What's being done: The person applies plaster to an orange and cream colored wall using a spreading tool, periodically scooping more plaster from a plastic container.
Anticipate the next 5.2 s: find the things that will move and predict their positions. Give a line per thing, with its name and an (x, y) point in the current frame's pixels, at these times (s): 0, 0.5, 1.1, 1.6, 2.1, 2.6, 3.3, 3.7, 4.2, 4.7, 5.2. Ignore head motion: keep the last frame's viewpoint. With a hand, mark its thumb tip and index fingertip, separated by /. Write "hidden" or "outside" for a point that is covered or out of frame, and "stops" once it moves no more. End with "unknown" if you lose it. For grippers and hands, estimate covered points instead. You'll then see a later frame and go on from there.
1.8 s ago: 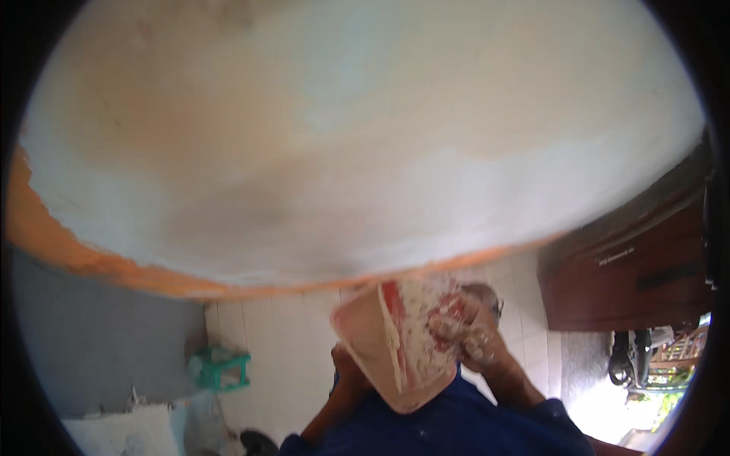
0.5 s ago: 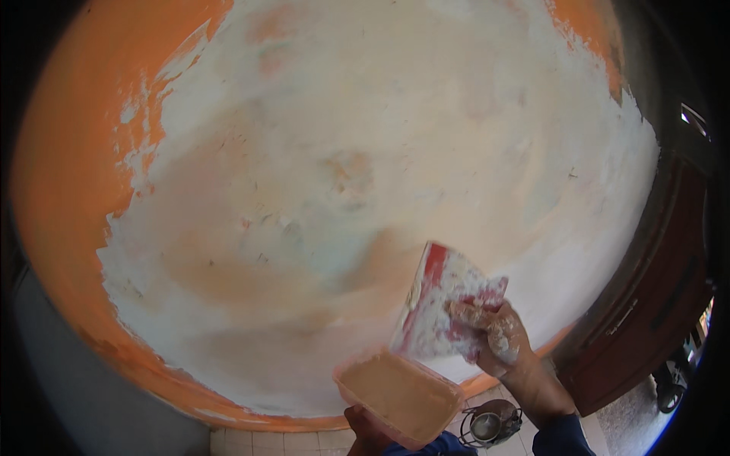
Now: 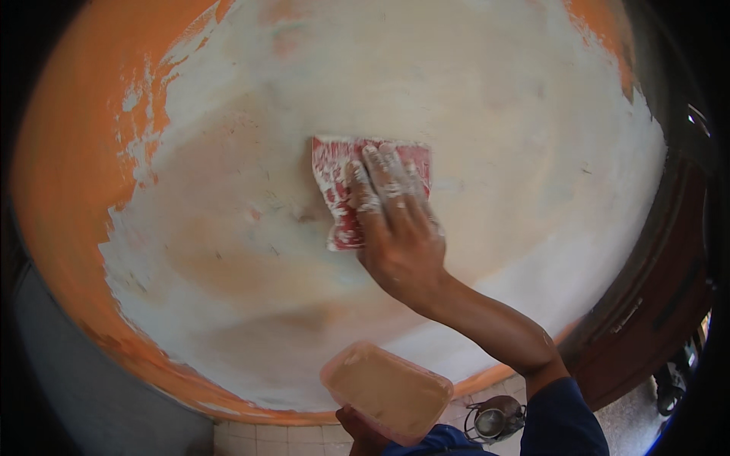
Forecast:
red plaster scraper: (365, 182) (372, 212) (375, 180) (394, 193) (388, 222) (377, 237) (387, 200) (375, 244) (382, 220) (374, 224) (377, 182)
pink plastic plaster container: (387, 392) (363, 391) (379, 380) (390, 345) (389, 347) (389, 347) (392, 346) (384, 351) (392, 348) (389, 351) (393, 346)
left hand: (350, 391)/(364, 387) (327, 395)/(340, 382) (357, 389)/(367, 377) (378, 375)/(374, 358) (381, 375)/(373, 358) (383, 373)/(376, 360) (383, 375)/(373, 354) (377, 377)/(374, 360) (386, 378)/(373, 356) (384, 380)/(374, 359) (385, 376)/(371, 353)
right hand: (378, 215)/(373, 176) (361, 241)/(363, 211) (363, 209)/(367, 180) (396, 219)/(394, 188) (397, 254)/(392, 223) (383, 268)/(379, 246) (392, 232)/(391, 204) (382, 272)/(378, 250) (383, 247)/(382, 218) (379, 256)/(373, 234) (374, 209)/(373, 191)

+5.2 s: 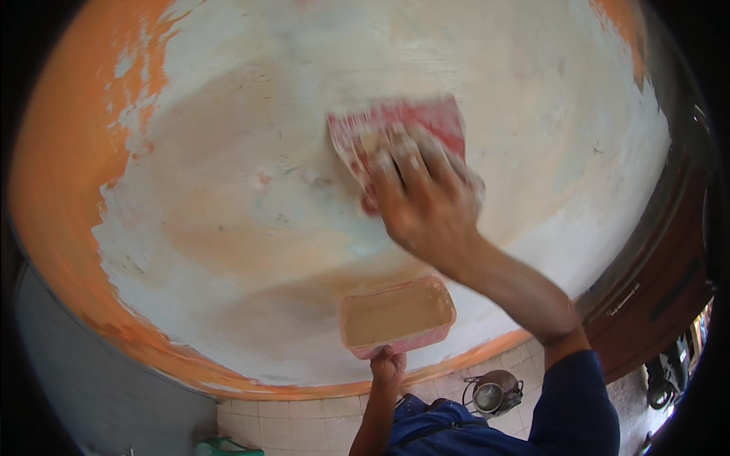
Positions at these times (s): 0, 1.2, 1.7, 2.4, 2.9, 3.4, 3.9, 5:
red plaster scraper: (394, 145) (390, 194) (386, 200) (388, 218) (391, 216) (393, 126) (403, 115) (417, 119)
right hand: (389, 173)/(390, 154) (388, 227)/(392, 205) (390, 239)/(385, 215) (390, 247)/(390, 228) (402, 259)/(390, 225) (393, 180)/(382, 148) (407, 153)/(392, 123) (433, 186)/(425, 159)

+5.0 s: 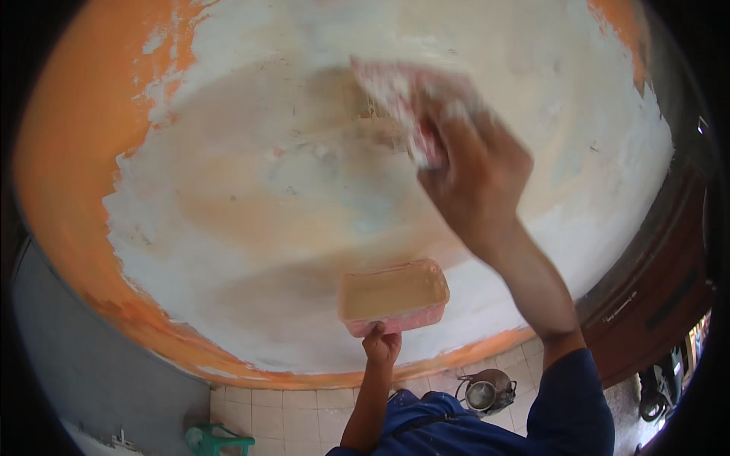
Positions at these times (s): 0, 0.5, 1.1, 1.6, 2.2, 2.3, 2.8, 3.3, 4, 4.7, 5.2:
red plaster scraper: (413, 103) (397, 177) (413, 147) (390, 181) (393, 208) (405, 132) (395, 183) (382, 233) (410, 192) (418, 59) (393, 211)
right hand: (426, 162)/(418, 137) (402, 198)/(403, 174) (408, 167)/(419, 156) (399, 202)/(399, 177) (406, 232)/(400, 206) (415, 168)/(412, 137) (411, 205)/(400, 184) (397, 271)/(383, 238) (435, 239)/(421, 209) (430, 123)/(417, 90) (415, 247)/(397, 218)

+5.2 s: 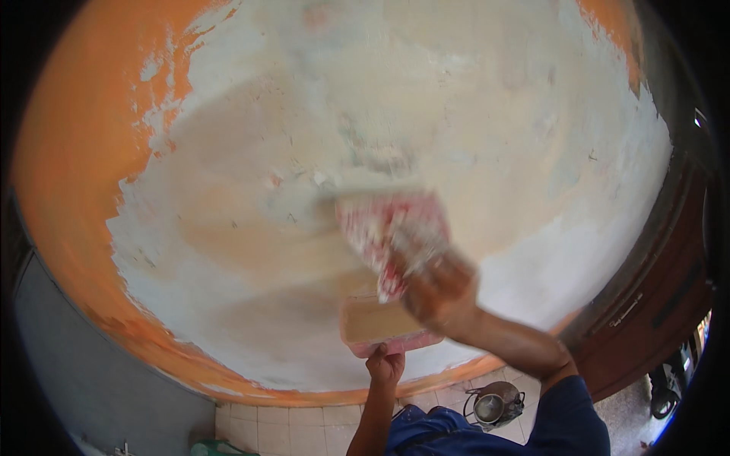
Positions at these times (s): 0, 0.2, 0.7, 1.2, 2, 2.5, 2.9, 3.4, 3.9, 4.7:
red plaster scraper: (391, 236) (386, 60) (400, 152) (396, 263) (387, 91) (389, 159) (381, 276) (371, 256) (437, 250) (525, 213)
pink plastic plaster container: (391, 324) (397, 319) (398, 319) (391, 324) (396, 319) (394, 322) (389, 325) (392, 322) (397, 324) (381, 360)
left hand: (385, 347)/(376, 323) (389, 346)/(377, 322) (388, 348)/(376, 323) (384, 346)/(379, 322) (386, 348)/(376, 324) (387, 349)/(375, 323) (385, 350)/(379, 327) (385, 351)/(377, 327) (384, 350)/(379, 327) (360, 379)/(371, 357)
right hand: (414, 271)/(395, 243) (394, 128)/(389, 79) (417, 217)/(402, 184) (421, 294)/(399, 269) (414, 172)/(392, 135) (411, 235)/(391, 190) (399, 308)/(380, 273) (385, 299)/(367, 271) (474, 278)/(463, 262) (530, 248)/(531, 239)

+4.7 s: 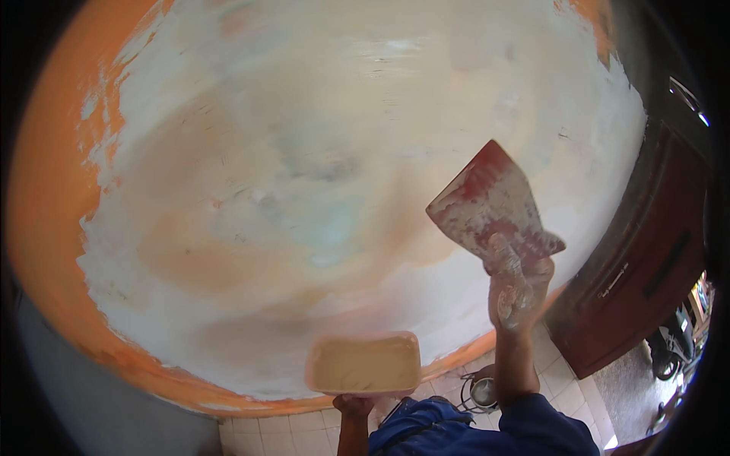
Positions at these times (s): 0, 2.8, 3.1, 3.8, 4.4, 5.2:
red plaster scraper: (493, 207) (417, 363) (410, 367) (432, 362) (417, 381) (412, 398)
pink plastic plaster container: (363, 366) hidden hidden (392, 389) (405, 400) (404, 411)
right hand: (501, 246)/(502, 235) (446, 363)/(422, 370) (436, 367)/(415, 373) (442, 354)/(445, 334) (431, 384)/(435, 355) (427, 406)/(433, 375)

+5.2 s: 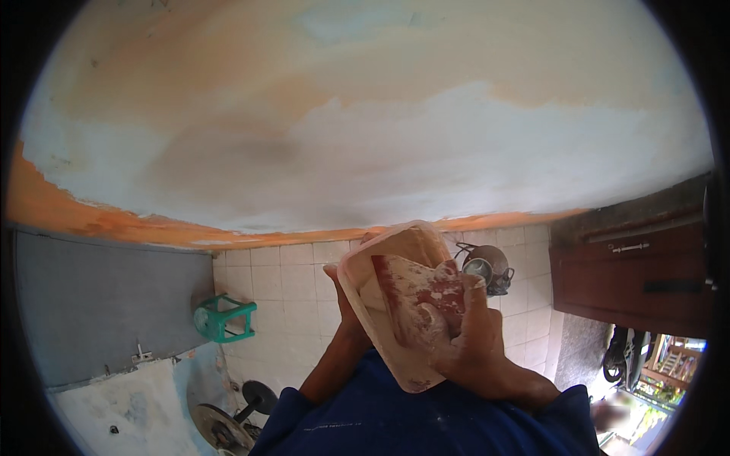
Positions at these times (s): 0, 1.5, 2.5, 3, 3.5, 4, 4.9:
red plaster scraper: (419, 299) (414, 309) (423, 309) (411, 312) (414, 317) (449, 304) (449, 300)
pink plastic plaster container: (401, 306) (401, 313) stops
left hand: (317, 267)/(375, 236) (321, 280)/(368, 250) (320, 313)/(372, 252) (342, 306)/(372, 268) (333, 316)/(370, 261) (319, 312)/(366, 259) (341, 295)/(374, 276)
right hand: (435, 318)/(454, 276) (433, 334)/(452, 292) (432, 342)/(459, 292) (426, 337)/(442, 300) (428, 335)/(445, 294) (462, 311)/(482, 273) (463, 297)/(444, 268)

